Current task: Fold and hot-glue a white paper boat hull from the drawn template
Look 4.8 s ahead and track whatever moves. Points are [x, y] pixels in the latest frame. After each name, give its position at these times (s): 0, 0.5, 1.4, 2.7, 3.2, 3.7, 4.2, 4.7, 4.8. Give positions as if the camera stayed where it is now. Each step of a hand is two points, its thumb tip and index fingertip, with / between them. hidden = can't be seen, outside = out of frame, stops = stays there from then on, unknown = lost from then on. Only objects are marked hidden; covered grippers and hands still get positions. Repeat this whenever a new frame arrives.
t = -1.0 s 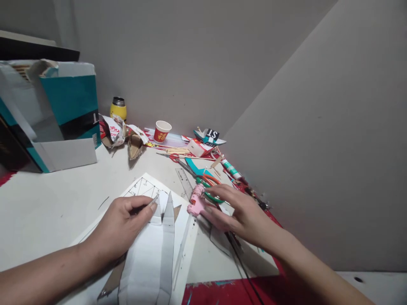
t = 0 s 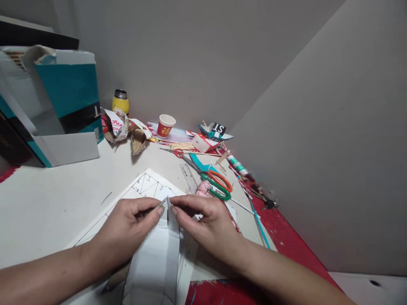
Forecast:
white paper boat hull: [155, 258] [155, 258] [154, 260] [155, 261] [154, 263] stops
left hand: [166, 210]/[169, 221] [166, 210]/[175, 216] [166, 212]/[168, 228] [168, 214]/[178, 219] [169, 214]/[178, 219] [169, 215]/[182, 223] [170, 219]/[178, 232] [168, 214]/[172, 232] [168, 214]/[172, 232]
right hand: [175, 209]/[161, 205] [173, 209]/[162, 207] [171, 210]/[159, 210] [170, 207]/[159, 211] [168, 209]/[160, 210] [171, 203]/[165, 210] [168, 212]/[164, 212] [167, 219]/[171, 210] [168, 218]/[170, 212]

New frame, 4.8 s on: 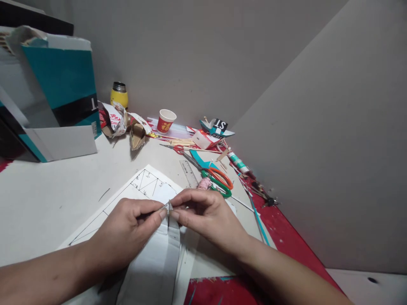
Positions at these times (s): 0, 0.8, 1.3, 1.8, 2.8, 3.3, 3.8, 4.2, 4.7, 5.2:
white paper boat hull: [153, 265] [151, 262] [152, 258] [152, 259] [151, 260] [150, 261] [148, 261] [149, 258] stops
left hand: [167, 212]/[172, 231] [167, 212]/[165, 232] [167, 209]/[166, 225] [166, 210]/[165, 227] [166, 210]/[165, 229] [165, 211]/[165, 229] [164, 211]/[162, 230] [169, 207]/[167, 222] [169, 204]/[169, 216] [167, 206]/[169, 223]
right hand: [167, 216]/[169, 210] [169, 218]/[170, 204] [169, 217]/[169, 207] [170, 212]/[163, 212] [170, 214]/[161, 212] [169, 214]/[161, 216] [168, 214]/[161, 218] [165, 215]/[160, 211] [169, 211]/[161, 208] [168, 213]/[158, 211]

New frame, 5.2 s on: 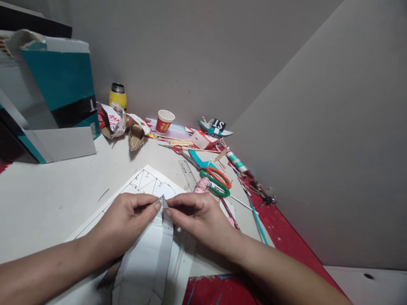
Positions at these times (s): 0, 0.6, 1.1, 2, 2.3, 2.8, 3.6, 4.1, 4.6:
white paper boat hull: [146, 255] [147, 257] [147, 258] [147, 258] [148, 258] [150, 260] [151, 262] stops
right hand: [166, 212]/[157, 211] [165, 208]/[164, 209] [160, 209]/[163, 214] [162, 212]/[165, 215] [163, 211]/[167, 211] [163, 212]/[169, 209] [162, 213]/[167, 209] [161, 215]/[166, 213] [164, 218]/[169, 209]

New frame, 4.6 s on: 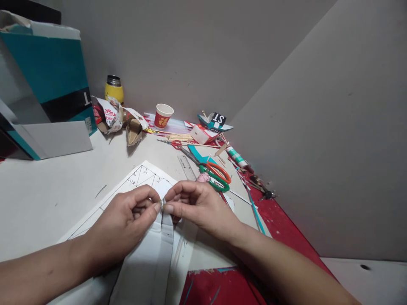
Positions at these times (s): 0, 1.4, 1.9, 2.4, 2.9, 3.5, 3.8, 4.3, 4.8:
pink hot glue gun: [203, 178] [203, 193] [256, 200] [211, 225] [209, 226] [208, 227] [208, 227] [210, 190] [198, 182]
white paper boat hull: [147, 260] [145, 251] [143, 257] [144, 257] [144, 258] [145, 259] [145, 259] [145, 254] [147, 254]
left hand: [163, 205]/[160, 215] [157, 196]/[154, 207] [156, 198]/[154, 207] [156, 199]/[155, 208] [156, 198]/[155, 209] [156, 200]/[154, 210] [157, 200]/[155, 210] [154, 197]/[154, 207] [156, 198]/[156, 207]
right hand: [161, 214]/[167, 205] [206, 206]/[207, 191] [244, 209]/[220, 202] [191, 238]/[175, 217] unknown

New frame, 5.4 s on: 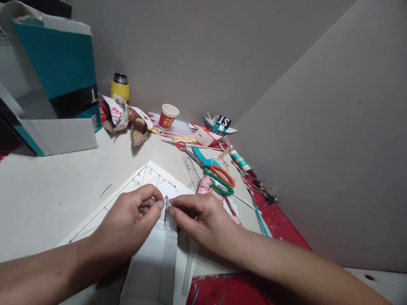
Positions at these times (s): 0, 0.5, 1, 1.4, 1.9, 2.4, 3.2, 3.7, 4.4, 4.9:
white paper boat hull: [152, 263] [152, 264] [154, 260] [151, 254] [149, 252] [150, 251] [148, 250] [150, 254] [168, 253] [167, 256]
left hand: [164, 203]/[163, 212] [165, 204]/[164, 212] [162, 202]/[163, 212] [160, 196]/[158, 206] [160, 192]/[155, 200] [160, 193]/[158, 201] [160, 194]/[160, 202] [162, 198]/[159, 200] [165, 198]/[159, 201] [164, 199]/[160, 204]
right hand: [174, 211]/[172, 225] [171, 211]/[177, 226] [170, 210]/[181, 225] [167, 204]/[182, 218] [166, 199]/[184, 212] [165, 199]/[170, 217] [164, 199]/[170, 215] [165, 202]/[174, 215] [164, 206]/[175, 217] [161, 207]/[176, 218]

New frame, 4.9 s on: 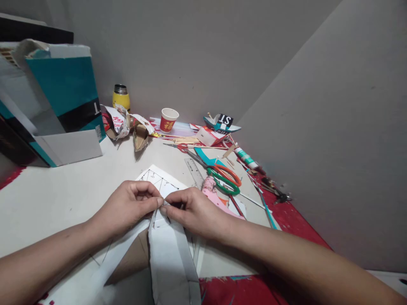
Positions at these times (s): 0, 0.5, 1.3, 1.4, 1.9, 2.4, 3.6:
white paper boat hull: [170, 258] [171, 256] [173, 256] [175, 256] [172, 261] [169, 258] [150, 283]
left hand: [166, 202]/[162, 207] [164, 198]/[167, 203] [166, 205]/[165, 208] [165, 205]/[165, 208] [166, 211]/[163, 216] [170, 194]/[162, 210] [177, 221]/[176, 217]
right hand: [164, 210]/[178, 220] [165, 210]/[173, 220] [167, 212]/[176, 222] [167, 212]/[175, 223] [167, 219]/[183, 227] [166, 214]/[178, 220] [170, 212]/[181, 224]

